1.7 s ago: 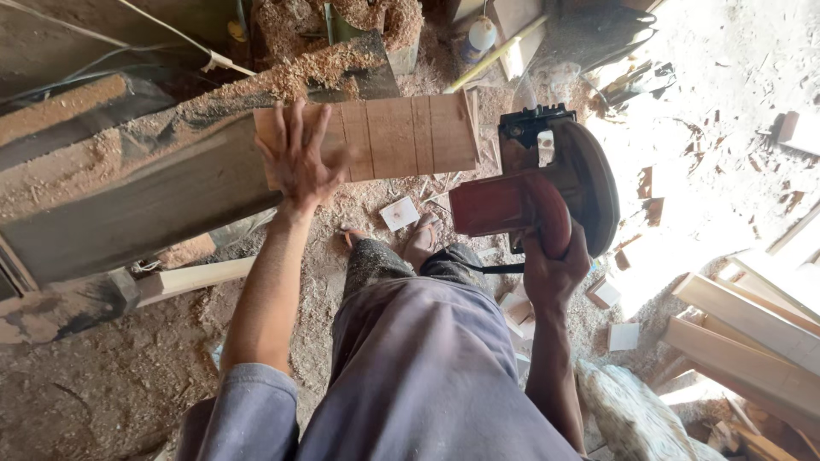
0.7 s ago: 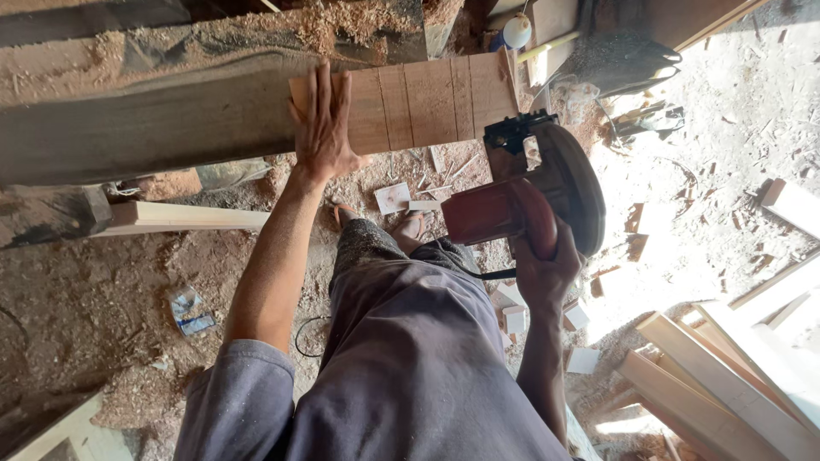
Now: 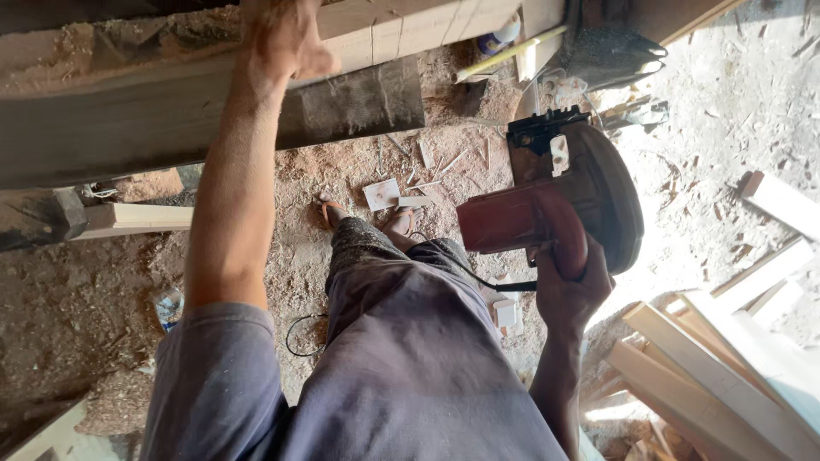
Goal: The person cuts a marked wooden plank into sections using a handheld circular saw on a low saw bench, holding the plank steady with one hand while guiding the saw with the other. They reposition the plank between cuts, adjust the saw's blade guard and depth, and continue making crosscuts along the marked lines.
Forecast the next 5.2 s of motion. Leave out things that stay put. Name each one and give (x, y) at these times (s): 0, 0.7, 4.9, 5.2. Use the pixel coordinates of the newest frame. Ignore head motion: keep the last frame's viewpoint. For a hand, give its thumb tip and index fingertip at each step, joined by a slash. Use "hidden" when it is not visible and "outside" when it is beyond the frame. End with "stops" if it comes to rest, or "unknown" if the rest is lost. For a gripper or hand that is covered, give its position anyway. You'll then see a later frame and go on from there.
red circular saw: (561, 202) (541, 204) (480, 155) (484, 152)
marked wooden plank: (391, 23) (414, 95) hidden (432, 118)
left hand: (326, 63)/outside (385, 166)/(357, 70) unknown
right hand: (548, 243)/(571, 226) (533, 247)/(553, 225) (478, 189)/(478, 191) (481, 184)/(485, 181)

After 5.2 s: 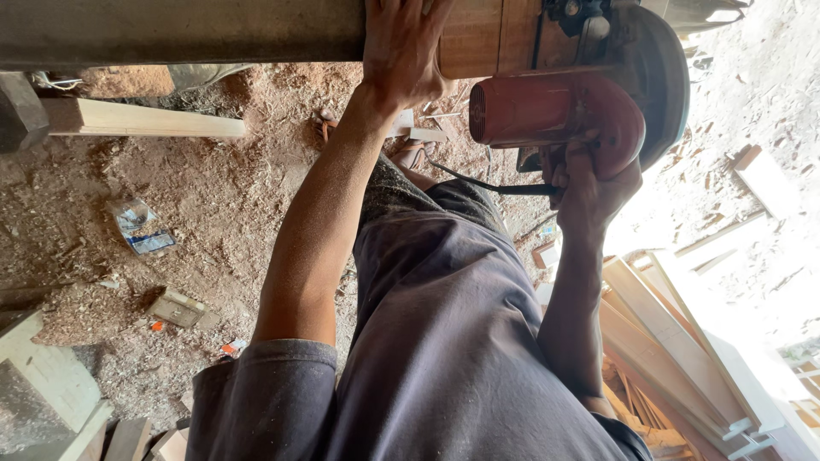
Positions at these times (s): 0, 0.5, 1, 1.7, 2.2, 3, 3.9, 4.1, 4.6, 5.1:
red circular saw: (593, 96) (594, 84) (595, 73) (596, 72) (589, 95) (594, 62) (605, 48) (606, 49) (607, 33) (603, 10)
marked wooden plank: (507, 31) (505, 28) (509, 19) (515, 17) (520, 15) (519, 16) (522, 23) (519, 27) (518, 21) (514, 7)
left hand: (440, 68)/outside (440, 75)/outside (437, 73)/outside (444, 80)/outside (434, 78)/outside (434, 78)/outside (431, 87)/outside (430, 91)/outside (425, 86)/outside (429, 83)/outside
right hand: (578, 137)/(582, 134) (580, 127)/(582, 126) (581, 121)/(581, 122) (583, 116)/(580, 119) (577, 144)/(582, 135) (583, 109)/(585, 112) (589, 101)/(591, 105) (590, 99)/(593, 100) (591, 84)/(594, 86) (591, 61)/(590, 65)

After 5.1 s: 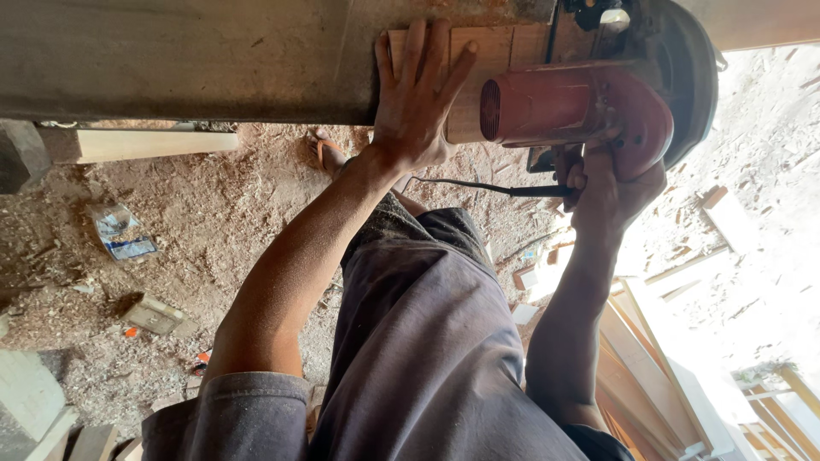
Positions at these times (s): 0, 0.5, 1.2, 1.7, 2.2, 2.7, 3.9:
red circular saw: (612, 90) (612, 71) (601, 169) (576, 194) (590, 177) (587, 179) (585, 168)
marked wooden plank: (525, 67) (503, 59) (475, 52) (491, 46) (480, 61) (481, 66) (482, 70)
left hand: (437, 125)/(471, 43) (426, 129)/(459, 37) (403, 102)/outside (427, 97)/outside (435, 97)/outside (439, 110)/(452, 1) (436, 106)/(457, 4)
right hand: (598, 133)/(596, 137) (594, 111)/(605, 99) (574, 214)/(606, 204) (563, 240)/(584, 220) (577, 219)/(589, 195) (575, 214)/(581, 204) (572, 206)/(580, 194)

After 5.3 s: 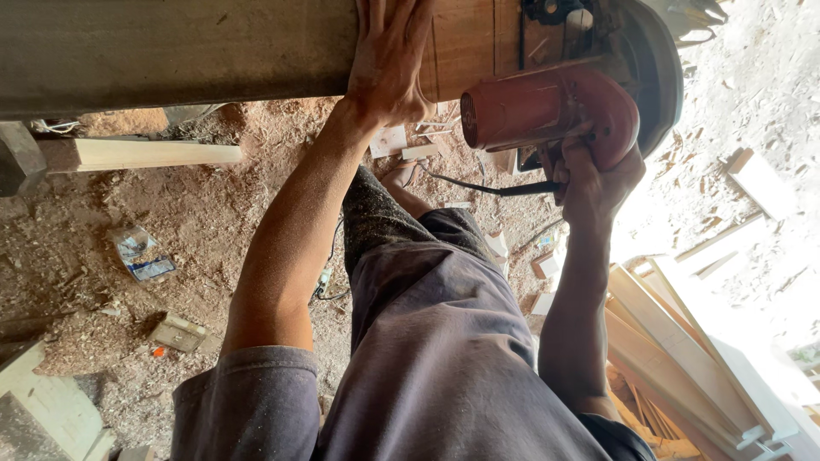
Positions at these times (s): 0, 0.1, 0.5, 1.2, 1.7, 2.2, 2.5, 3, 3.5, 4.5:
red circular saw: (583, 90) (584, 86) (586, 77) (596, 65) (605, 61) (614, 45) (618, 36) (620, 2) outside (566, 144)
marked wooden plank: (468, 45) (467, 45) (469, 48) (478, 52) (484, 54) (480, 50) (477, 50) (454, 41) (402, 29) outside
left hand: (419, 93)/outside (418, 94)/outside (414, 94)/outside (424, 108)/(432, 3) (433, 120)/(436, 11) (415, 107)/(437, 5) (418, 109)/(438, 3) (437, 113)/outside (373, 76)/outside (383, 78)/outside
right hand: (574, 136)/(581, 126) (575, 132)/(583, 122) (576, 125)/(585, 113) (584, 112)/(592, 102) (592, 107)/(602, 96) (599, 95)/(608, 83) (604, 89)/(615, 72) (603, 57)/(615, 34) outside (546, 197)/(587, 156)

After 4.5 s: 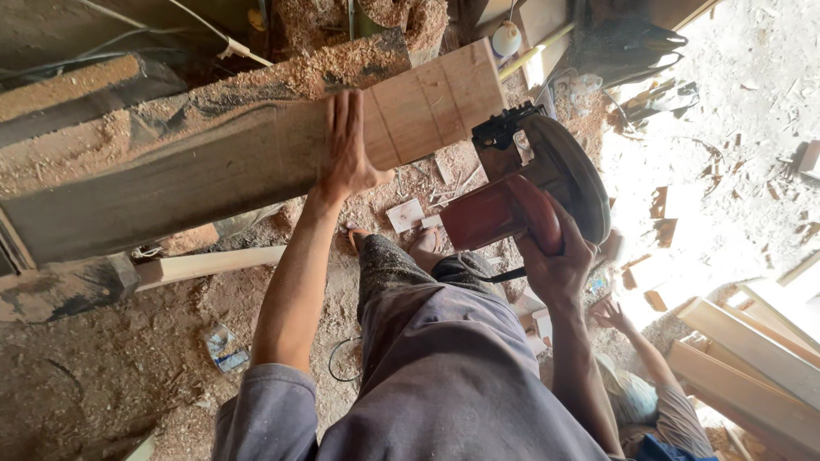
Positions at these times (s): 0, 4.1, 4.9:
red circular saw: (528, 190) (483, 173) (481, 165)
marked wooden plank: (423, 109) hidden (429, 141)
right hand: (525, 234)/(548, 195) (490, 211)/(494, 198) (487, 203)/(491, 193)

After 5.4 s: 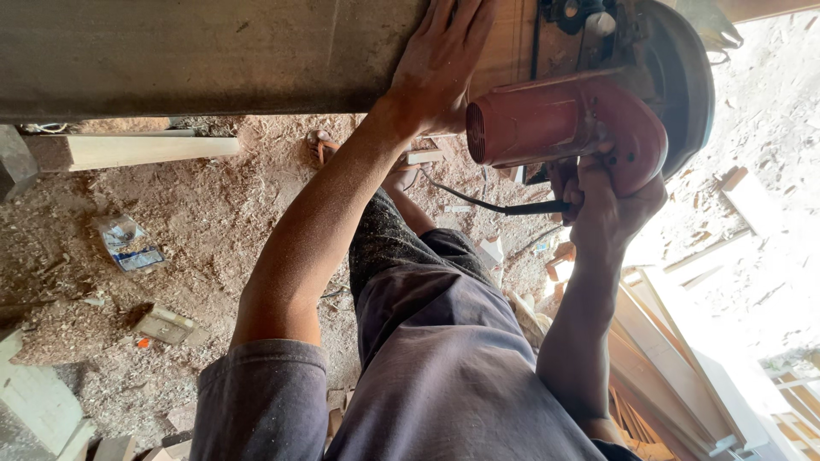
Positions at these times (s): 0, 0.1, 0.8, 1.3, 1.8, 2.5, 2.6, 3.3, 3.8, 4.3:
red circular saw: (602, 105) (604, 103) (607, 104) (613, 104) (619, 101) (625, 98) (624, 96) (632, 92) (631, 54) (621, 181)
marked wooden plank: (512, 53) (512, 53) (514, 69) (518, 74) (521, 76) (525, 75) (524, 74) (523, 76) (489, 91) (495, 59)
left hand: (507, 115)/outside (507, 116)/outside (468, 110)/(496, 8) (471, 123)/(499, 13) (465, 114)/(502, 12) (490, 127)/(505, 13) (483, 130)/(503, 20) (483, 132)/(512, 46) (462, 145)/(500, 32) (437, 110)/outside
right hand: (593, 158)/(594, 153) (592, 155)/(593, 152) (594, 153)/(591, 154) (599, 152)/(598, 154) (605, 150)/(609, 139) (609, 149)/(615, 139) (609, 148)/(616, 138) (610, 147)/(619, 137) (608, 110)/(633, 73) (591, 231)/(626, 212)

